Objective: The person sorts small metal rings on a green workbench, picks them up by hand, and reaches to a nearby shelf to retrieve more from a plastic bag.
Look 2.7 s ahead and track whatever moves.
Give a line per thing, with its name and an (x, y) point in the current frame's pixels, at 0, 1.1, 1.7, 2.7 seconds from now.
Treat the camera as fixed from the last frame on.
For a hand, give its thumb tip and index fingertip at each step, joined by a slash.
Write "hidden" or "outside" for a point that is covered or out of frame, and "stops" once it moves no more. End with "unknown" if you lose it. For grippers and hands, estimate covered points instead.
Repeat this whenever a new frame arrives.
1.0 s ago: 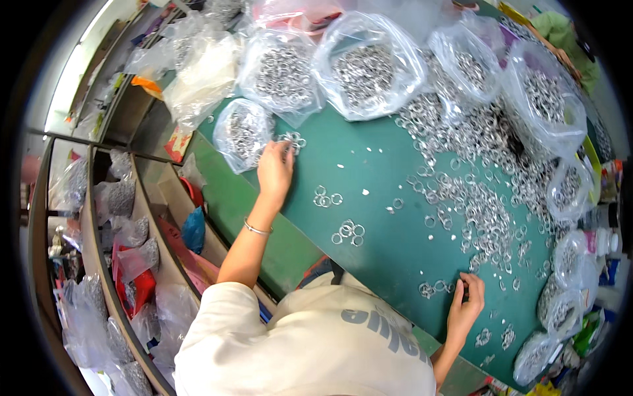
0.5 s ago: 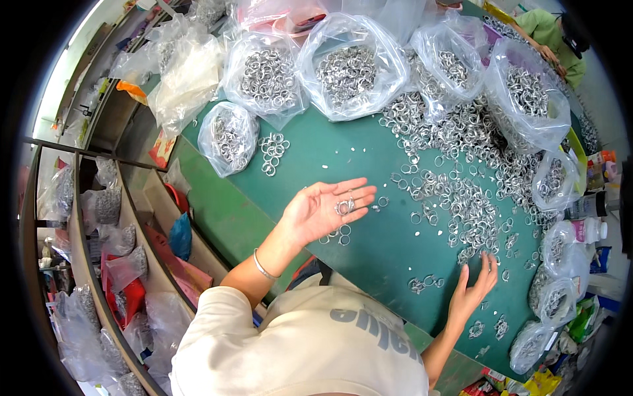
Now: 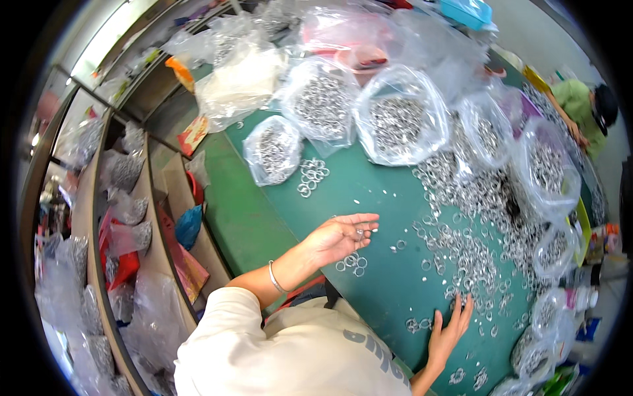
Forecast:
small bunch of silver rings: (360, 235) (443, 283) (441, 293) (439, 311)
silver metal ring: hidden hidden (478, 322) (463, 313)
left hand: (357, 232)/(373, 213) (435, 285)/(445, 277) (412, 320)/(429, 317) (429, 306)/(438, 304)
right hand: (438, 314)/(458, 297) (448, 335)/(462, 328) (476, 325)/(482, 319) (464, 318)/(468, 316)

